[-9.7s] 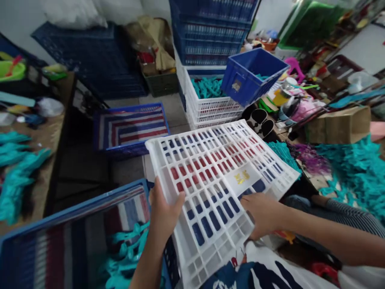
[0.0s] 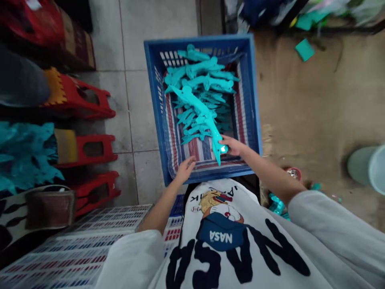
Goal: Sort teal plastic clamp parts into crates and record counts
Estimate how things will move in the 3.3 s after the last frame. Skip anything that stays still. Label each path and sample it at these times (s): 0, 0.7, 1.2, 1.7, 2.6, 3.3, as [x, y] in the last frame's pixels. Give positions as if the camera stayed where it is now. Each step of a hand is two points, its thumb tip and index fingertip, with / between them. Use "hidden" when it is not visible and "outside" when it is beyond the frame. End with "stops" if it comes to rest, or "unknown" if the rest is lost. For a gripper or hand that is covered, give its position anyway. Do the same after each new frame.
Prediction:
teal plastic clamp half: [197, 108] [269, 117] [277, 123] [207, 96] [204, 152] [195, 154]
teal plastic clamp half: [200, 107] [263, 113] [269, 119] [279, 116] [292, 113] [292, 113]
teal plastic clamp part: hidden hidden hidden hidden [200, 128] [203, 110]
left hand: [198, 163]/[198, 158] [238, 152]/[235, 147] [254, 165]/[242, 159] [219, 156]/[209, 149] [195, 164]/[195, 155] unknown
right hand: [217, 141]/[212, 137] [241, 154]/[233, 150] [245, 155]/[242, 154] unknown

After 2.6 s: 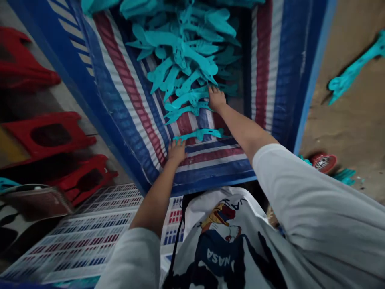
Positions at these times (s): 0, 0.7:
teal plastic clamp half: [199, 135] [177, 168]
teal plastic clamp part: [189, 98] [172, 65]
right hand: [208, 102]/[209, 90] [205, 164]/[205, 149]

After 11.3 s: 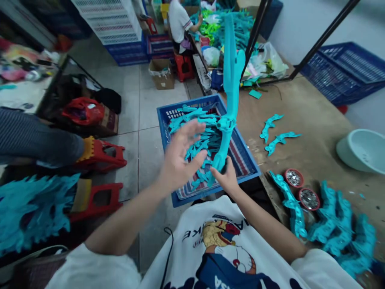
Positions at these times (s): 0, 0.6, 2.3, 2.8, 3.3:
teal plastic clamp half: [226, 123] [218, 138] [198, 140] [153, 169] [170, 146]
teal plastic clamp half: [230, 123] [223, 135] [202, 139] [273, 147] [273, 147]
right hand: [211, 168]/[220, 157] [230, 191]/[228, 168] [228, 169]/[228, 168] unknown

